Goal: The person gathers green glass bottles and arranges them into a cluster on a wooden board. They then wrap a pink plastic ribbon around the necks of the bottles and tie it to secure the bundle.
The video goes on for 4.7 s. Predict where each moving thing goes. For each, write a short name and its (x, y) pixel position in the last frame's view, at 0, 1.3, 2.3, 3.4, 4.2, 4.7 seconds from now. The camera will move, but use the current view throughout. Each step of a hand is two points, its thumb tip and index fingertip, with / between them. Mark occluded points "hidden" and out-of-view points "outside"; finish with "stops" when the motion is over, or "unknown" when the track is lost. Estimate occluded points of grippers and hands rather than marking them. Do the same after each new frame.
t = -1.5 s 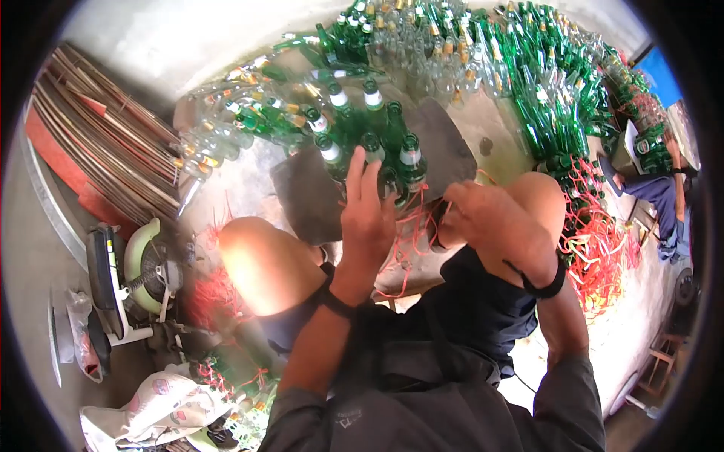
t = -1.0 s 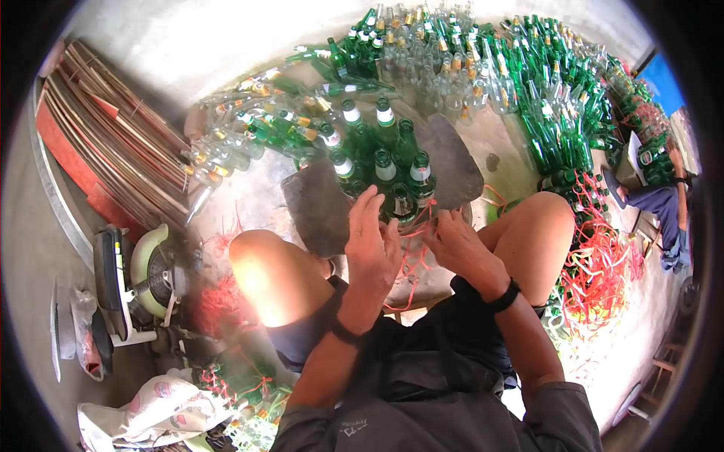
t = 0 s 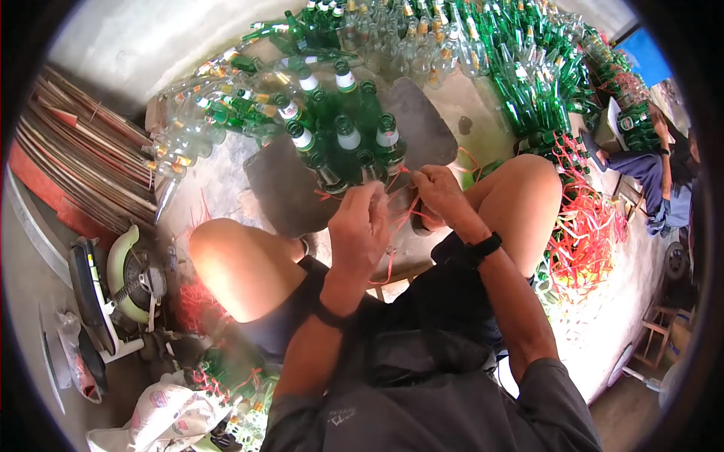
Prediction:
pink plastic ribbon: (405, 209) (391, 123) (382, 122) (398, 144) (400, 141) (430, 164)
left hand: (382, 198)/(379, 187) (407, 138)/(372, 118) (396, 134)/(382, 120) (401, 133)/(377, 122) (428, 175)/(402, 146) (420, 171)/(419, 165)
right hand: (415, 173)/(418, 184) (406, 117)/(418, 125) (378, 99)/(395, 102) (408, 141)/(418, 142) (424, 172)/(426, 165) (448, 168)/(465, 175)

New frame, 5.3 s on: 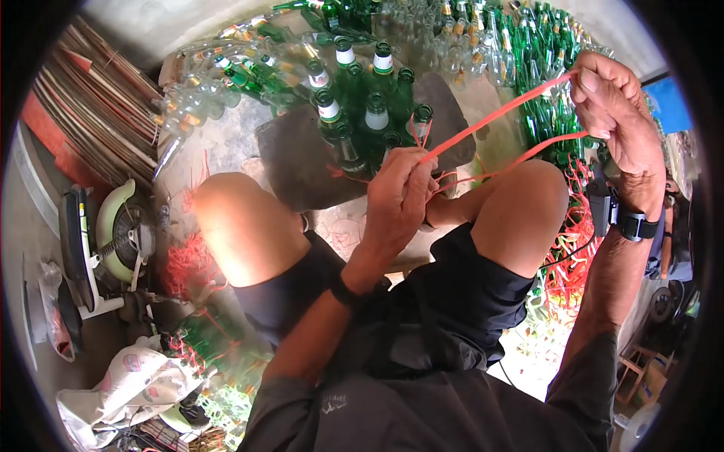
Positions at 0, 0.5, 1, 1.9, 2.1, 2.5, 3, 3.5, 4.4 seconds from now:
pink plastic ribbon: (498, 113) (410, 86) (337, 91) (317, 103) (313, 90) stops
left hand: (424, 165)/(434, 162) (391, 173)/(407, 171) (354, 166)/(371, 167) (338, 158)/(355, 159) (342, 161)/(357, 160) (341, 157)/(357, 158) (349, 154)/(366, 156) (396, 164)/(383, 141) (398, 161)/(385, 139)
right hand: (583, 71)/(577, 88) (437, 17)/(446, 29) (333, 39)/(353, 37) (317, 48)/(334, 36) (328, 39)/(348, 25) (347, 39)/(368, 36) (379, 43)/(385, 53) (405, 55)/(408, 63) (427, 77)/(416, 68)

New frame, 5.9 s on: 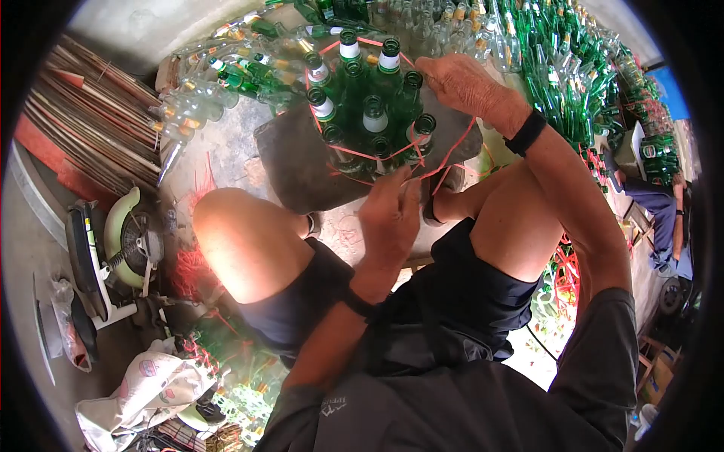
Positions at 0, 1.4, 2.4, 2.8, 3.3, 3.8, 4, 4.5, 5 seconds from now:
left hand: (413, 185)/(401, 163) (427, 139)/(414, 121) (439, 141)/(408, 119) (444, 146)/(414, 122) (427, 143)/(425, 136) (429, 140)/(416, 123) stops
right hand: (432, 76)/(427, 68) (452, 113)/(447, 105) (444, 178)/(442, 166) (431, 160)/(427, 149) (413, 115)/(418, 112) (426, 101)/(429, 103) (430, 102)/(430, 105) (447, 119)/(442, 121) (448, 148)/(448, 140)

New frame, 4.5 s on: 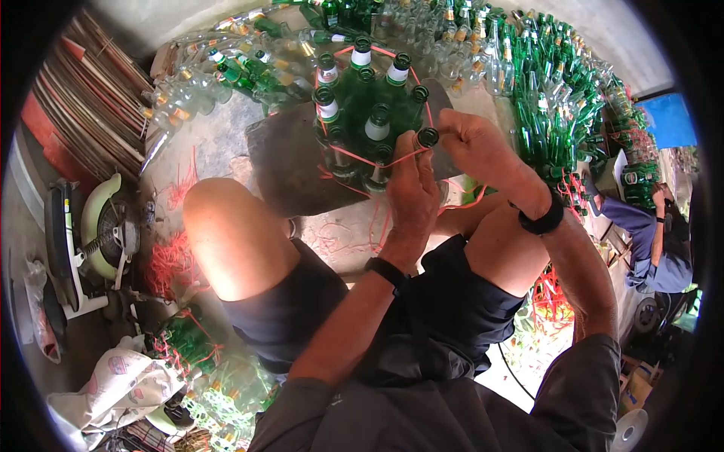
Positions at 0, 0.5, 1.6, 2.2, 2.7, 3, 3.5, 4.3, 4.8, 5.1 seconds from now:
pink plastic ribbon: (354, 156) (356, 155) (383, 163) (381, 165) (378, 163) (378, 163) (383, 164) (389, 162) (389, 162) (400, 135)
left hand: (426, 155)/(416, 138) (423, 153)/(412, 134) (419, 172)/(428, 181) (398, 168)/(397, 181) (397, 165)/(395, 186) (398, 167)/(397, 188) (397, 167)/(414, 182) (406, 153)/(427, 170) stops
right hand: (447, 134)/(442, 136) (445, 162)/(446, 154) (422, 271)/(424, 264) (419, 146)/(409, 142) (412, 154)/(410, 155) (408, 147)/(400, 144) (400, 138)/(396, 129) (413, 116)/(411, 99) (419, 120)/(407, 100) (427, 120)/(409, 98)

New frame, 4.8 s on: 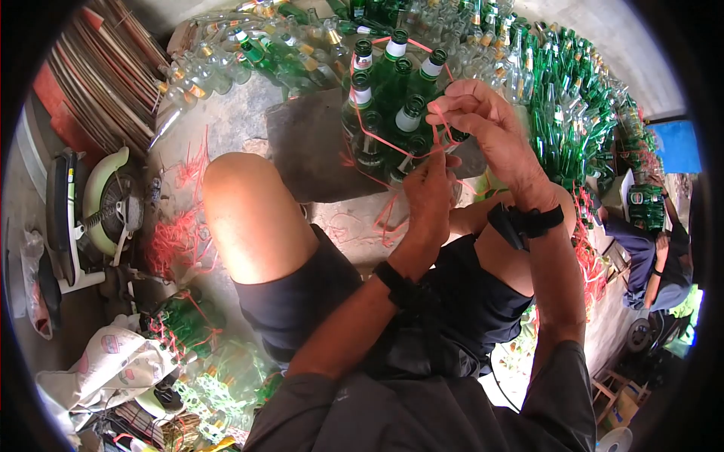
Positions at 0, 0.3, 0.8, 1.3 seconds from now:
pink plastic ribbon: (421, 155) (434, 129) (430, 123) (424, 120)
right hand: (456, 117)/(447, 96) (462, 117)/(448, 94) (449, 121)/(433, 84) (439, 121)/(418, 83)

